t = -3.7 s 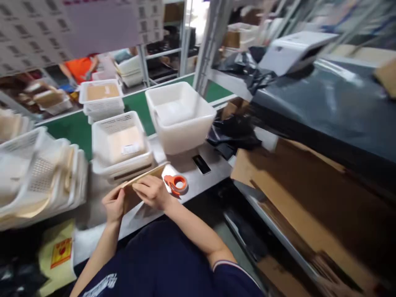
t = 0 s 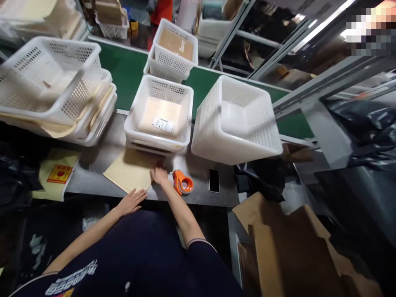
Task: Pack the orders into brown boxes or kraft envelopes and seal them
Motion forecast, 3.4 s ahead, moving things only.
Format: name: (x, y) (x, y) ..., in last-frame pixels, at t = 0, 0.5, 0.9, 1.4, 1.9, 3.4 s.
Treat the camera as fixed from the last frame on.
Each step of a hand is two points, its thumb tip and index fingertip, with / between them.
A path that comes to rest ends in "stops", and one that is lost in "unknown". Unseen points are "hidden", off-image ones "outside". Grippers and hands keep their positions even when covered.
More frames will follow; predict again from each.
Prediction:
kraft envelope: (131, 171) (120, 170) (118, 180) (112, 190) (112, 190) (115, 175)
white shipping label: (163, 125) (161, 126) (160, 131) (133, 143) (156, 194) hidden
left hand: (141, 205)/(147, 196) (119, 193)/(118, 183) (119, 203)/(122, 194) (120, 158)/(119, 154) (133, 187)/(132, 188) unknown
right hand: (150, 171)/(151, 169) (160, 120)/(162, 115) (153, 121)/(159, 122) (135, 147)/(138, 139) (132, 186)/(145, 191) (107, 184)/(109, 171)

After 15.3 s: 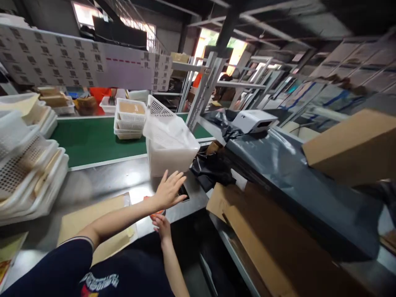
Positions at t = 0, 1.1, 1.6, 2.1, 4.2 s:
kraft envelope: (98, 229) (102, 209) (109, 196) stops
orange tape dispenser: (155, 211) (148, 203) (148, 203) (148, 203) (154, 209)
left hand: (183, 195)/(183, 178) (99, 243)/(94, 224) (98, 219)/(105, 209) (100, 217)/(106, 210) outside
right hand: (154, 216)/(154, 217) (127, 235)/(118, 216) (128, 205)/(127, 206) (130, 203)/(128, 204) (152, 216)/(156, 210)

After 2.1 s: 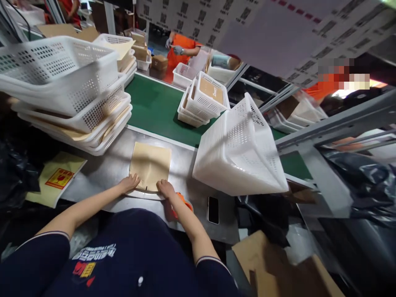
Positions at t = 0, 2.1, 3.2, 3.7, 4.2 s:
orange tape dispenser: (184, 204) (181, 208) (196, 204) stops
left hand: (134, 182)/(140, 179) (62, 238)/(59, 239) (147, 180)/(154, 177) (146, 191)/(151, 180) (136, 185)/(138, 184)
right hand: (162, 188)/(159, 186) (177, 215)/(182, 211) (158, 181)/(157, 181) (159, 198)/(158, 186) (161, 188)/(159, 186)

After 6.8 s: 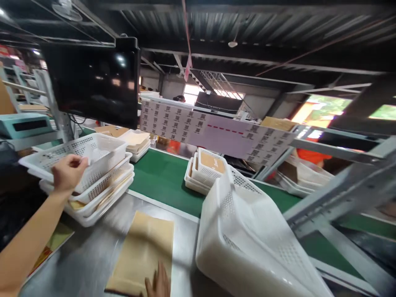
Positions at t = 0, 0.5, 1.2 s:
white shipping label: (93, 161) (153, 264) (165, 294)
left hand: (90, 161)/(88, 165) (153, 245)/(150, 241) (155, 268)/(151, 270)

